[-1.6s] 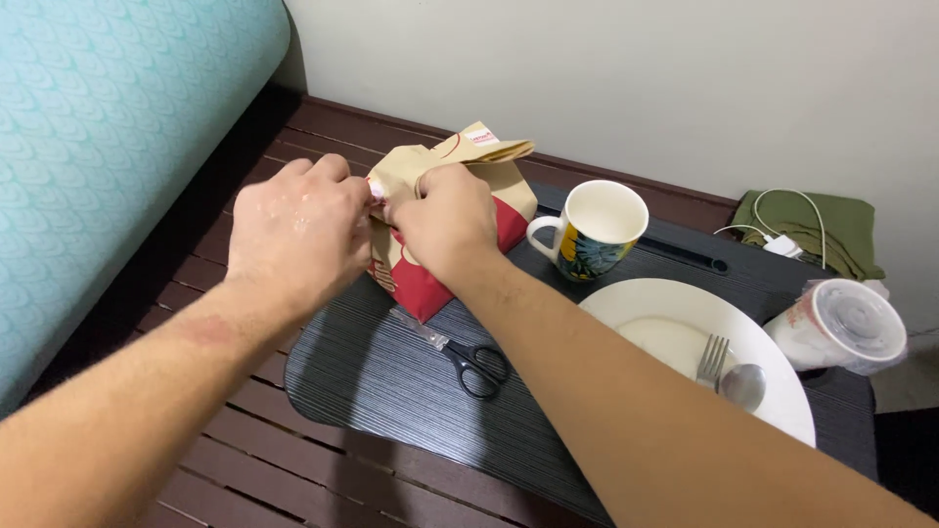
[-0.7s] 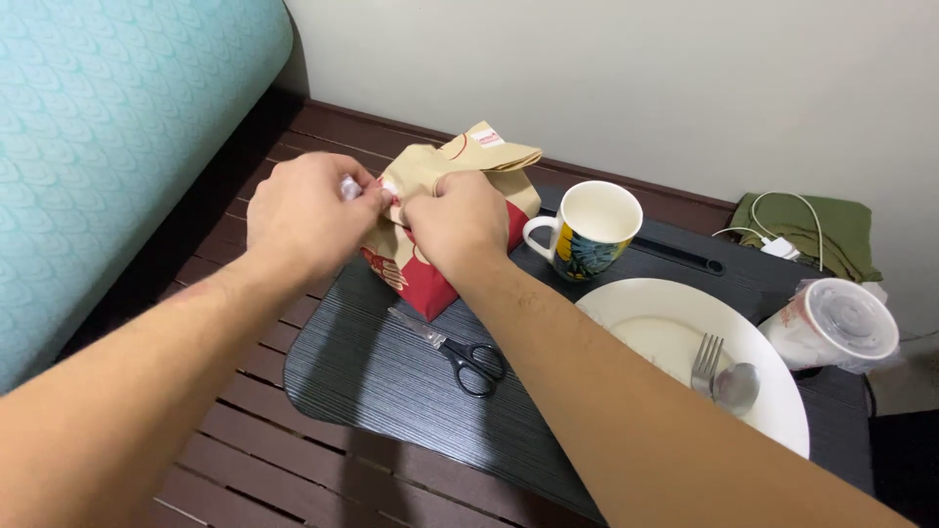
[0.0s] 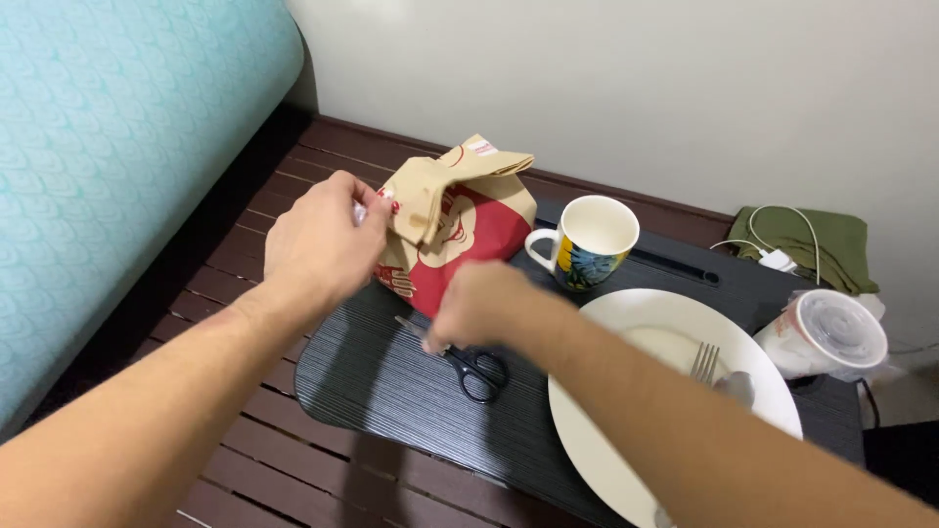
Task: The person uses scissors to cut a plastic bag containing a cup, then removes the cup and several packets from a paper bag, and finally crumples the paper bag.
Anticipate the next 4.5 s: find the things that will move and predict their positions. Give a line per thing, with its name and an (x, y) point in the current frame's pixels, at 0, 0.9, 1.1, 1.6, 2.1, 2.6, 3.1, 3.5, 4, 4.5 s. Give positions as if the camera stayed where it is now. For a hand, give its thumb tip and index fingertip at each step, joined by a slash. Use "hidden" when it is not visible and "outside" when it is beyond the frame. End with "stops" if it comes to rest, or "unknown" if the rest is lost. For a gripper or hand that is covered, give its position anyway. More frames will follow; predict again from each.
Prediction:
brown and red Jollibee paper bag: (458, 223) (422, 221) (423, 214) (439, 223) (435, 210) (446, 233) (419, 252) (416, 246) (428, 248) (426, 248)
crumpled white and red plastic bag: (359, 214) (366, 241) (369, 236) (356, 262) (346, 249) (356, 246) (308, 245) (344, 152) (387, 143) (428, 134)
left hand: (386, 204)/(368, 211) (349, 195)/(349, 206) (344, 192)/(352, 199) (362, 200)/(364, 202) (330, 196)/(348, 199) (379, 189)/(366, 130) (344, 192)/(354, 192) (380, 176)/(355, 81) (430, 163)/(431, 166) (446, 139)/(429, 142)
right hand: (430, 355)/(462, 350) (423, 195)/(432, 193) (433, 184)/(438, 182) (415, 185)/(407, 200) (435, 182)/(426, 187) (414, 114)/(417, 155) (493, 203)/(475, 132) (490, 184)/(482, 192) (465, 206)/(497, 163) (463, 190)/(477, 183)

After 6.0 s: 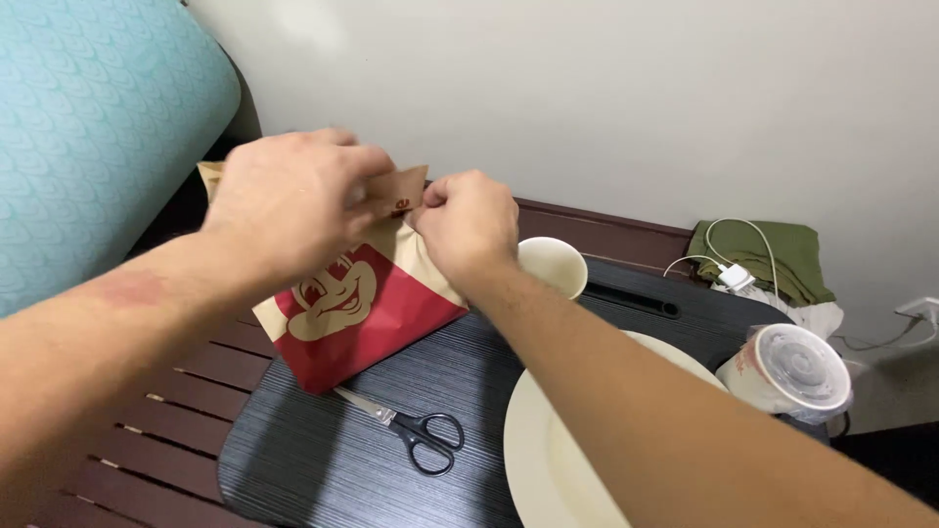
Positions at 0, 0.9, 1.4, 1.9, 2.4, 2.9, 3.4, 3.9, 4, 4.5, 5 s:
brown and red Jollibee paper bag: (352, 286) (367, 284) (348, 299) (349, 286) (324, 276) (315, 274) (300, 285) (299, 284) (299, 283) (305, 267) (287, 267)
black-handled scissors: (406, 427) (406, 427) (406, 427) (388, 418) (436, 375) (442, 251) (384, 273) (375, 255) (369, 252) (417, 270) (421, 242)
crumpled white and red plastic bag: hidden (358, 204) (356, 210) (333, 185) (282, 233) (268, 236) (274, 247) (275, 268) (278, 275) (273, 241) (256, 210)
left hand: (379, 207)/(375, 185) (388, 214)/(378, 207) (378, 218)/(365, 218) (354, 198)/(350, 190) (321, 180)/(326, 190) (308, 180)/(316, 191) (309, 182)/(316, 191) (317, 187)/(322, 194) (322, 193)/(327, 193) (290, 157)/(299, 173) (276, 137)/(282, 138)
right hand: (416, 214)/(423, 208) (410, 212)/(448, 193) (407, 436)/(433, 409) (420, 428)/(434, 404) (453, 358)/(482, 319) (426, 190)/(448, 303) (421, 206)/(401, 314) (418, 199)/(369, 296) (407, 206)/(364, 298) (437, 223)/(431, 299) (380, 237)/(411, 303)

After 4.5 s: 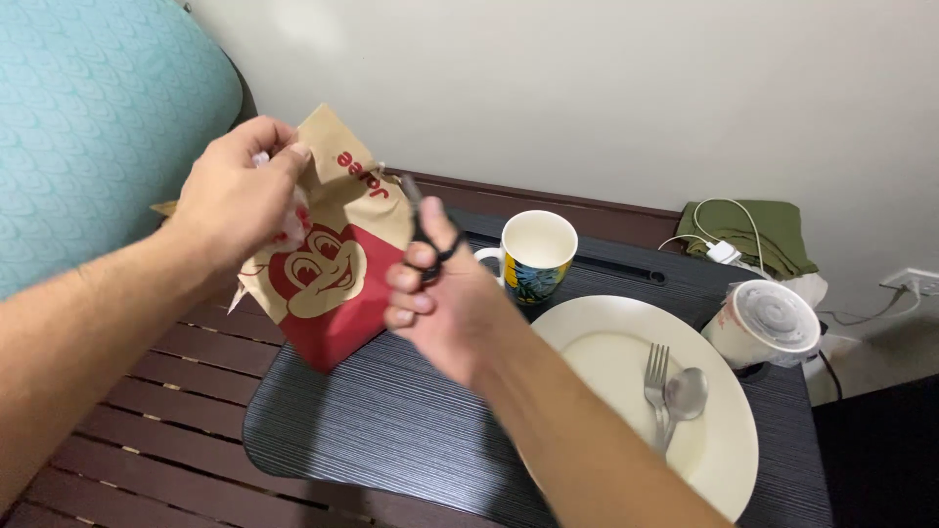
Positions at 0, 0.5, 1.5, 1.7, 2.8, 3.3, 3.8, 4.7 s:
brown and red Jollibee paper bag: (320, 246) (303, 247) (348, 211) (345, 209) (339, 256) (352, 238) (316, 243) (356, 277)
black-handled scissors: (423, 227) (424, 207) (411, 350) (413, 352) (422, 402) stops
crumpled white and red plastic bag: (291, 223) (274, 196) (280, 126) (267, 125) (236, 180) (208, 138) (204, 167) (185, 168)
left hand: (303, 146)/(311, 162) (291, 129)/(295, 130) (296, 138)/(291, 125) (288, 125)/(282, 119) (276, 132)/(262, 141) (266, 162)/(222, 144) (220, 200)/(209, 146) (197, 200)/(192, 170)
right hand: (438, 199)/(435, 267) (388, 212)/(416, 275) (442, 373)/(459, 359) (457, 357)/(460, 346) (430, 214)/(438, 236) (406, 152)/(407, 133) (336, 303)/(388, 281) (360, 255)/(368, 259)

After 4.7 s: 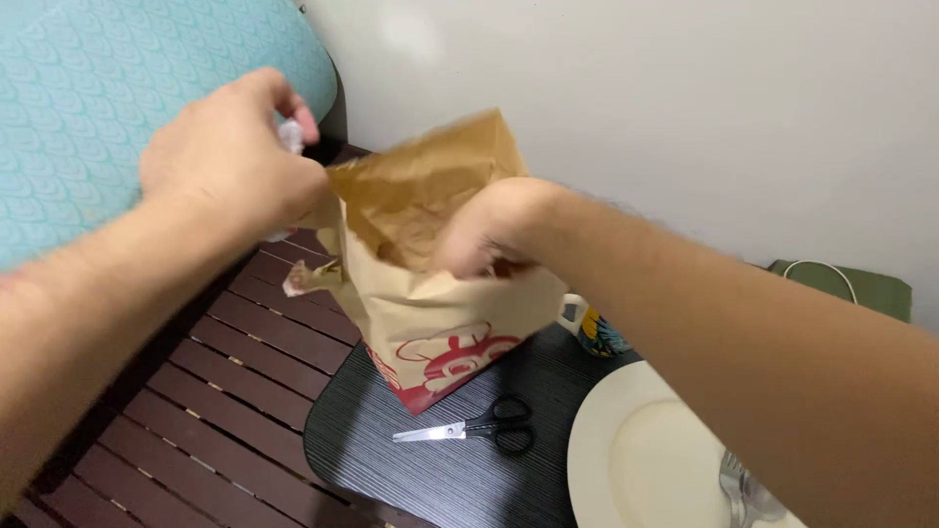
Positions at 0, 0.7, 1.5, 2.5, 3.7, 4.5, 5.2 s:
brown and red Jollibee paper bag: (433, 279) (447, 272) (418, 251) (409, 328) (482, 260) stops
black-handled scissors: (475, 427) (475, 427) (475, 427) (475, 427) (475, 427) (487, 416) (496, 407)
crumpled white and red plastic bag: (291, 138) (334, 213) (386, 303) (376, 239) (561, 392) hidden hidden
brown napkins with white plastic cutlery: hidden (468, 286) (493, 270) (475, 208) (611, 464) (537, 432) (563, 435)
left hand: (298, 175)/(296, 140) (448, 303)/(376, 297) (397, 386)/(340, 322) (378, 308)/(359, 269) (604, 366)/(595, 359) (468, 436)/(475, 398) (453, 422)/(455, 418)
right hand: (442, 256)/(448, 261) (455, 288)/(475, 291) (425, 348)/(435, 302) (451, 148)/(420, 131) (614, 397)/(608, 394) (552, 407)/(547, 385) (592, 391)/(595, 359)

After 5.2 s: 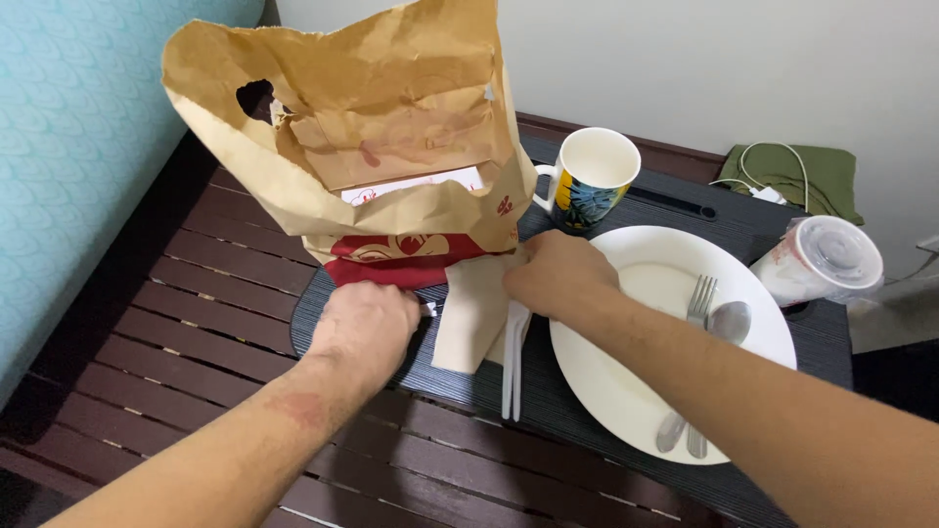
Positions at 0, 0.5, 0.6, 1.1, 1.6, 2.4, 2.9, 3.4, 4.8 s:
brown and red Jollibee paper bag: (374, 161) (374, 161) (374, 161) (374, 161) (374, 161) (376, 207) (373, 177) (362, 177) (390, 126)
black-handled scissors: (428, 309) (410, 301) (417, 301) (413, 325) (308, 359) stops
crumpled white and red plastic bag: hidden hidden hidden hidden hidden (211, 91) (237, 142) (238, 128) outside
brown napkins with white plastic cutlery: (484, 320) (479, 318) (476, 317) (493, 312) (422, 355) stops
left hand: (388, 328)/(392, 326) (369, 304)/(369, 294) (372, 323)/(389, 291) (366, 324)/(374, 308) (441, 299)/(438, 284) (325, 138)/(227, 167) (245, 212)/(243, 122) (232, 183)/(231, 139) (208, 99)/outside
right hand: (513, 280)/(522, 257) (506, 295)/(506, 262) (504, 294)/(504, 253) (514, 294)/(542, 263) (539, 227)/(554, 238) (330, 120)/(344, 154) (358, 181)/(364, 180) (371, 195)/(373, 199) (440, 246)/(432, 253)

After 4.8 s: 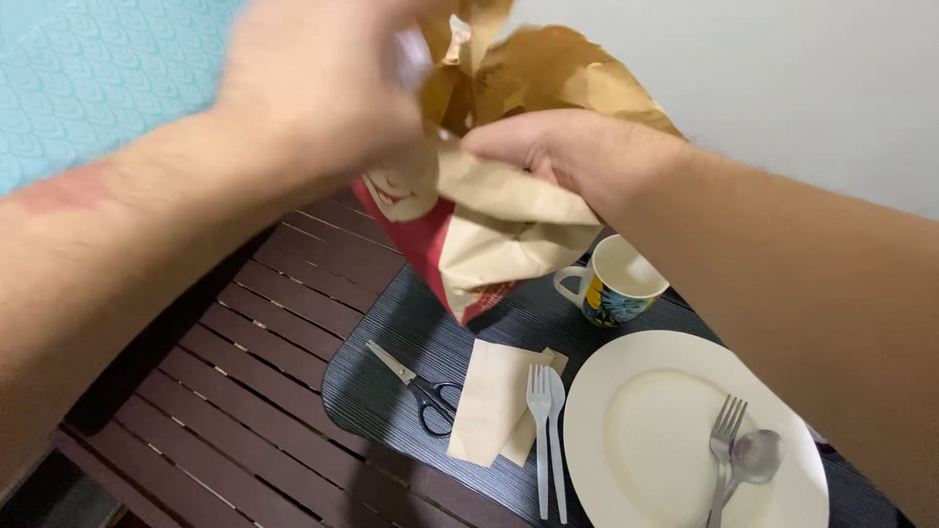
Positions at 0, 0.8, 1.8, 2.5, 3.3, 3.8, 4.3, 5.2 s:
brown and red Jollibee paper bag: (499, 183) (482, 190) (372, 178) (363, 134) (471, 104) (426, 136) (456, 139) (454, 135)
crumpled white and red plastic bag: (412, 59) (341, 240) (284, 256) (313, 251) (393, 234) (364, 249) (390, 249) (382, 267)
red and white Chickenjoy box: hidden hidden (582, 233) (684, 246) (564, 340) (543, 356) stops
left hand: (407, 155)/(429, 41) (370, 173)/(373, 200) (242, 208)/(231, 220) (276, 213)/(275, 206) (379, 199)/(396, 187) (347, 219)/(361, 206) (376, 210)/(396, 198) (363, 230)/(377, 217)
right hand: (517, 292)/(505, 297) (464, 197)/(444, 216) (586, 213)/(571, 233) (719, 225)/(682, 242) (573, 327)/(556, 331) (557, 347)/(523, 329) (568, 354)/(524, 326) (558, 293)/(546, 263)

